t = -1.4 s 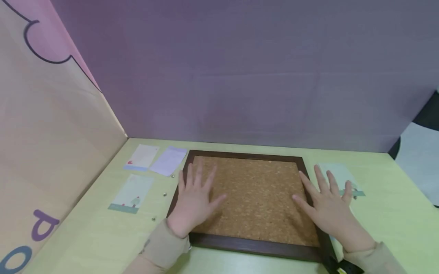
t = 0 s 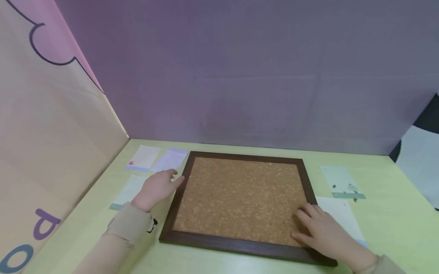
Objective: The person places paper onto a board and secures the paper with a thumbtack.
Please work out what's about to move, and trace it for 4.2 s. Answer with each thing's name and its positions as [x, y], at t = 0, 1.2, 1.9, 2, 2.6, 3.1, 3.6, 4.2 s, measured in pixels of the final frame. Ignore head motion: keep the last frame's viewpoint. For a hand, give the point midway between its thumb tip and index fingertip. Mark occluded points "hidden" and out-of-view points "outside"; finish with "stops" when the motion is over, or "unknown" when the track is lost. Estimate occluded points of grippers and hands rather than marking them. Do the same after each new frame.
left hand: [181, 175] [172, 159] [172, 163] stops

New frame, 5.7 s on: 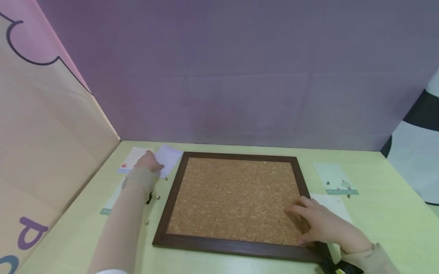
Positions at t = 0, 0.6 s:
lavender note paper: [166, 161] [161, 151]
left hand: [157, 161] [149, 150]

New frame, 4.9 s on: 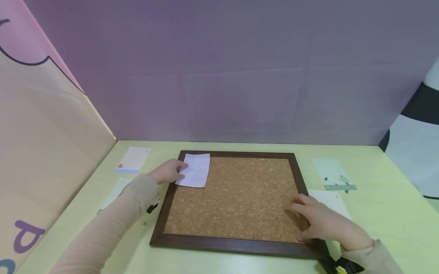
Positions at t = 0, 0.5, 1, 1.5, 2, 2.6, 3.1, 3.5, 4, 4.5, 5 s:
left hand: [188, 170] [189, 172] [188, 173] [188, 173] [189, 173] [190, 172] [192, 172] [193, 173] [197, 179] stops

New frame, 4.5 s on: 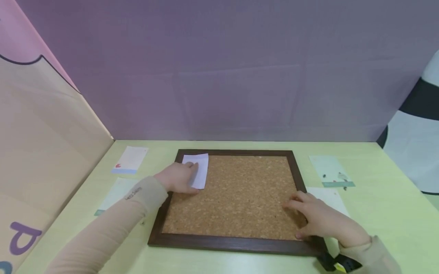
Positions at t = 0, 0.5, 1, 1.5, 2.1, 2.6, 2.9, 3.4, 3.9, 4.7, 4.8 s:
right hand: [287, 222] [287, 222] [287, 222] [287, 221] [286, 221] [286, 221] [287, 221] [287, 221] [286, 221] [282, 212] [275, 205]

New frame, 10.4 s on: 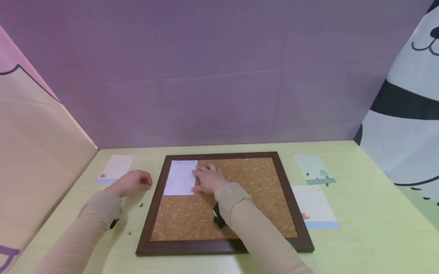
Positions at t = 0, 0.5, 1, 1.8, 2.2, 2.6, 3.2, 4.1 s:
small metal thumbtack: [150, 185] [150, 185] [151, 185] [165, 168] [176, 168] [179, 166] [182, 162] [187, 162]
left hand: [152, 187] [151, 187] [152, 186] [166, 169] [177, 168] [180, 165] [183, 160] [188, 161]

